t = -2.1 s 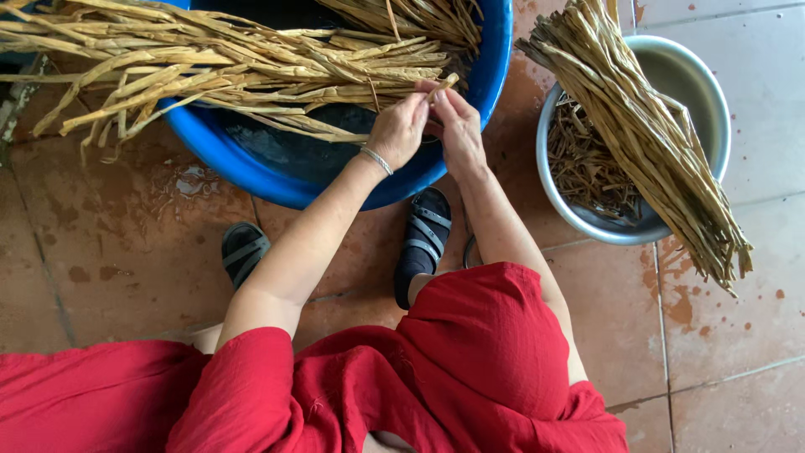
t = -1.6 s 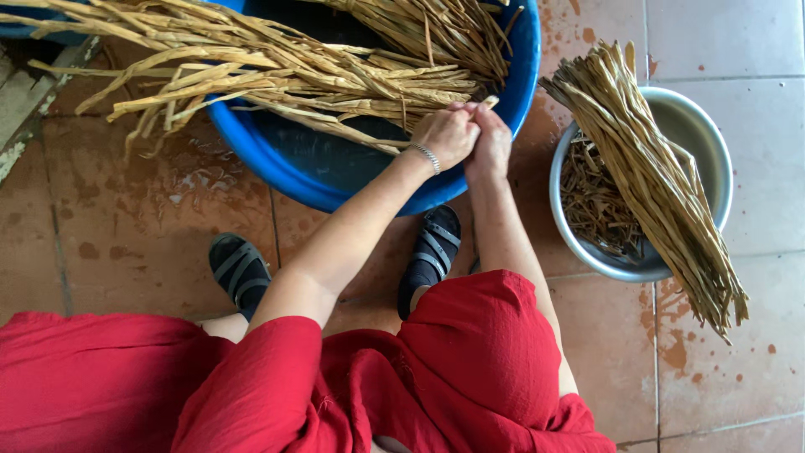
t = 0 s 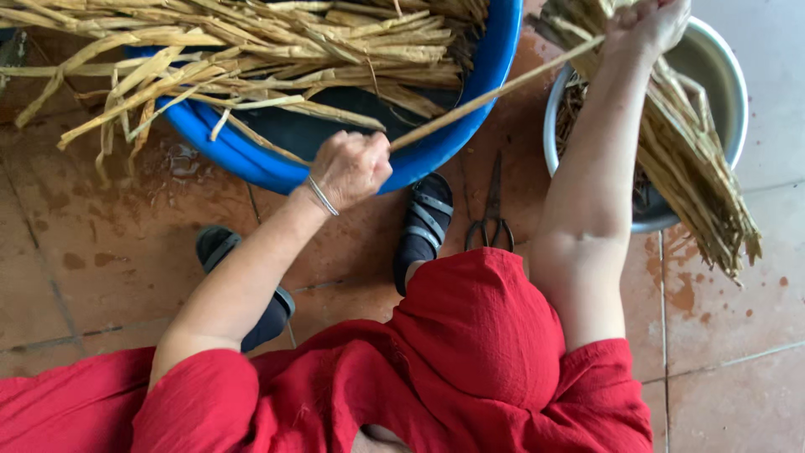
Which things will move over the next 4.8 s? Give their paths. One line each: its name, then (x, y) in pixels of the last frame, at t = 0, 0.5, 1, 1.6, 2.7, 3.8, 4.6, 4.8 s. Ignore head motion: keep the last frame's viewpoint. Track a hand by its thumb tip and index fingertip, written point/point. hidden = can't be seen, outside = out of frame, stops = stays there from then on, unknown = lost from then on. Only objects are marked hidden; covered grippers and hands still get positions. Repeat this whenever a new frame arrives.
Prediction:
small bunch of dried stalks: (421, 132) (383, 147) (371, 168) (406, 166) (414, 130) (456, 128) (395, 181) (392, 182)
left hand: (382, 155)/(376, 159) (290, 157)/(292, 155) (379, 120)/(381, 120) (442, 98)/(446, 100) (508, 100)/(497, 104) (403, 149)/(397, 156) (348, 111)/(341, 91) (346, 91)/(343, 80)
right hand: outside (576, 21)/(544, 39) (443, 72)/(431, 86) (451, 87)/(438, 83) (575, 9)/(567, 16) (707, 10)/(697, 25) (471, 90)/(473, 98) (449, 100)/(453, 99)

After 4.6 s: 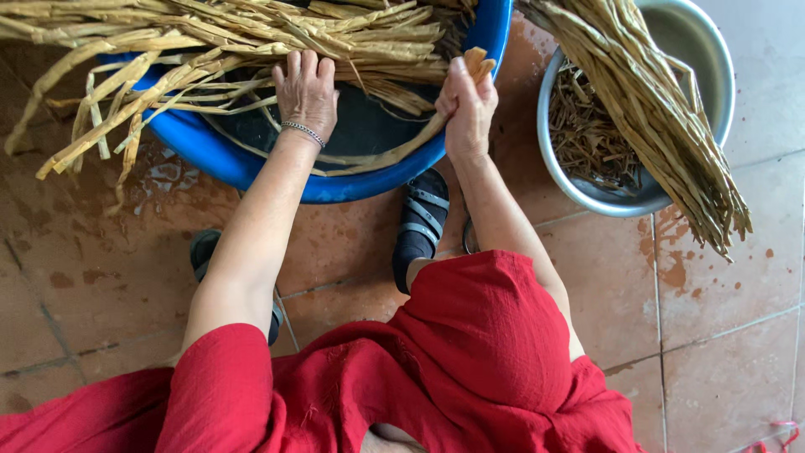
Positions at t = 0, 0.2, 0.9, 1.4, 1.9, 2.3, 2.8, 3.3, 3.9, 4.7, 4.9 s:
small bunch of dried stalks: (390, 157) (388, 158) (374, 177) (373, 171) (362, 180) (373, 177) (403, 153) (413, 131) (381, 147) (403, 163) (405, 163)
thin dried stalk: hidden hidden (291, 95) (322, 136) (293, 137) (271, 137) (316, 147) (394, 116) (354, 126) hidden hidden
left hand: (337, 91)/(329, 70) (334, 71)/(331, 59) (221, 10)/(230, 26) (268, 57)/(270, 65) (276, 137)/(261, 133) (347, 119)/(351, 117) (393, 120)/(393, 123) (357, 130)/(359, 137) (310, 118)/(306, 114) (392, 122)/(389, 121) (390, 134)/(390, 129)
right hand: (460, 59)/(462, 68) (439, 71)/(443, 70) (413, 92)/(415, 94) (409, 84)/(403, 86) (399, 98)/(398, 101) (391, 101)/(388, 98) (413, 86)/(413, 88) (523, 41)/(517, 51) (431, 77)/(429, 73) (446, 80)/(435, 74) (434, 81)/(434, 85)

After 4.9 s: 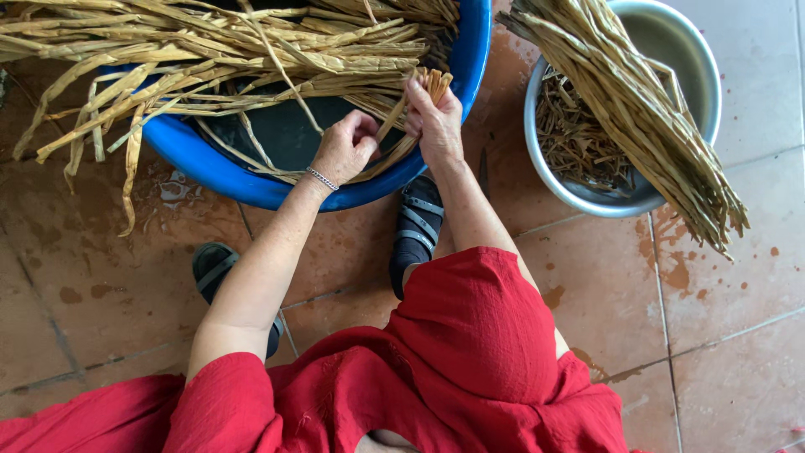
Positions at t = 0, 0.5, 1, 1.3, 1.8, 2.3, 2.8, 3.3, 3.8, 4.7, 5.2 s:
small bunch of dried stalks: (390, 159) (399, 139) (429, 99) (436, 95) (433, 88) (430, 84) (426, 92) (411, 102) (376, 147) (374, 163) (350, 166)
thin dried stalk: (299, 98) (303, 105) (330, 101) hidden hidden hidden hidden hidden hidden hidden hidden
thin dried stalk: hidden hidden hidden hidden hidden hidden hidden hidden hidden (271, 120) (314, 108)
left hand: (375, 133)/(375, 128) (399, 93)/(400, 96) (419, 98)/(416, 108) (419, 105)/(417, 111) (407, 111)/(402, 117) (386, 132)/(382, 139) (350, 158)/(346, 164) (298, 146)/(303, 147) (309, 104)/(315, 99) (366, 128)/(363, 111) (421, 116)/(413, 121)
right hand: (413, 81)/(413, 85) (409, 73)/(396, 76) (472, 33)/(463, 40) (514, 6)/(507, 7) outside outside outside (533, 1)/(529, 18) (420, 57)/(409, 72) (385, 91)/(380, 88) (453, 71)/(445, 75)

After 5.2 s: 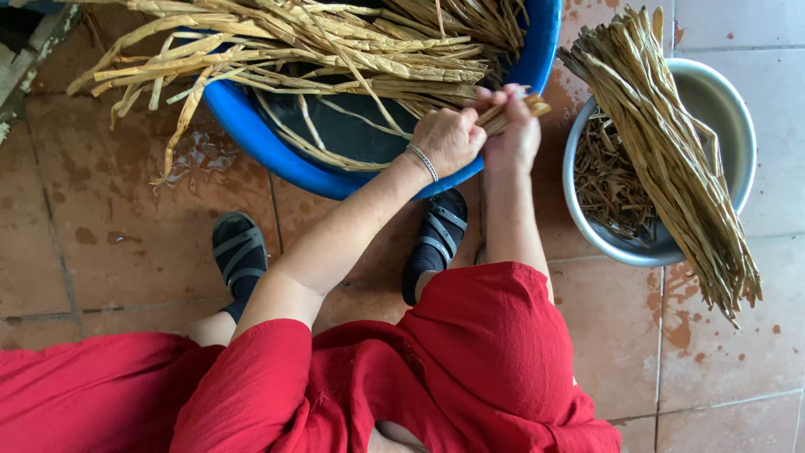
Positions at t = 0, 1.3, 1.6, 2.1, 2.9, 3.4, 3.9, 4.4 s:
small bunch of dried stalks: (396, 161) (443, 149) (428, 155) (403, 180) (394, 192) (358, 183) (389, 175) (429, 157)
thin dried stalk: hidden hidden hidden hidden (317, 135) (341, 141) (342, 162) hidden
left hand: (478, 126)/(468, 129) (355, 167)/(352, 169) (332, 152)/(340, 140) (389, 124)/(387, 113) (397, 146)/(406, 141) (438, 145)/(431, 150) (459, 176)/(453, 180) (405, 180)/(401, 186)
right hand: (518, 88)/(510, 90) (646, 111)/(637, 106) (567, 108)/(553, 113) (481, 119)/(468, 123) (428, 129)/(426, 126) (459, 126)/(447, 126) (561, 122)/(554, 122) (572, 105)/(572, 100)

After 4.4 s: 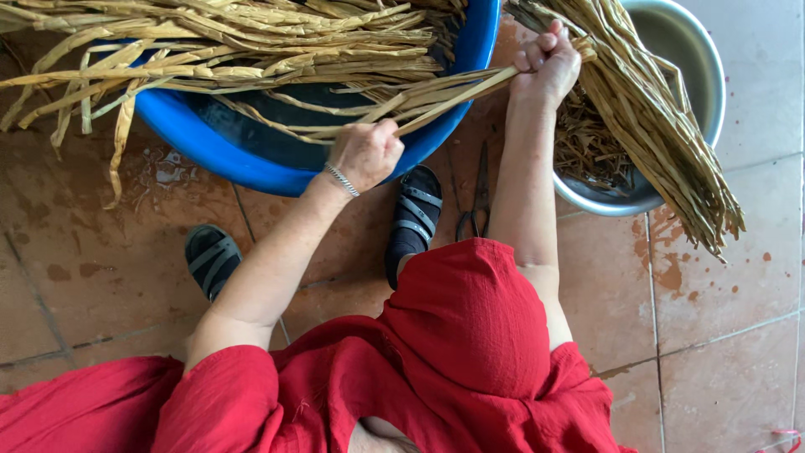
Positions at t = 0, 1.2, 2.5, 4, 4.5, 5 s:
small bunch of dried stalks: (415, 106) (380, 128) (384, 148) (448, 85) (408, 99) (377, 118)
wide dried stalk: hidden hidden (228, 148) (383, 166) (408, 78) (340, 83)
left hand: (394, 133)/(390, 141) (334, 134)/(337, 116) (381, 107)/(378, 90) (434, 106)/(435, 128) (390, 90)/(392, 110) (336, 87)/(333, 70)
right hand: (559, 23)/(559, 16) (410, 68)/(402, 77) (405, 88)/(406, 77) outside/(530, 1) (460, 41)/(456, 17) (413, 101)/(399, 80)

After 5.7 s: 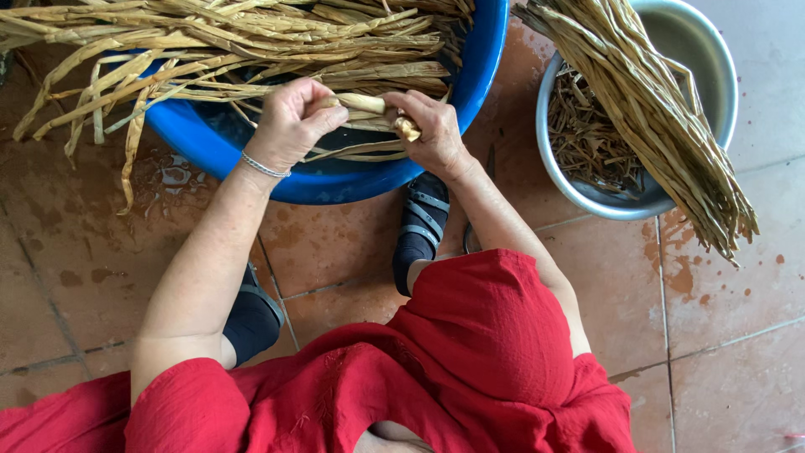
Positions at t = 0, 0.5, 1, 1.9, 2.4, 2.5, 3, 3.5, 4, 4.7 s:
small bunch of dried stalks: (371, 132) (376, 146) (347, 120) (375, 148) (388, 140) (389, 142) (381, 133) (398, 109) (445, 73) (469, 64)
wide dried stalk: (352, 101) (369, 119) (376, 137) (327, 84) (327, 104) (338, 128) hidden hidden hidden hidden
left hand: (342, 111)/(337, 110) (363, 121)/(360, 126) (386, 140)/(387, 111) (320, 91)/(325, 82) (299, 126)/(315, 99) (328, 138)/(331, 99) (442, 81)/(438, 87) (445, 83)/(439, 93) (418, 108)/(413, 115) (361, 156)/(353, 160)
right hand: (394, 122)/(386, 97) (399, 130)/(394, 109) (397, 131)/(391, 108) (419, 73)/(400, 86) (449, 58)/(448, 58) (436, 60)/(438, 62) (472, 46)/(454, 52) outside/(500, 8) outside outside

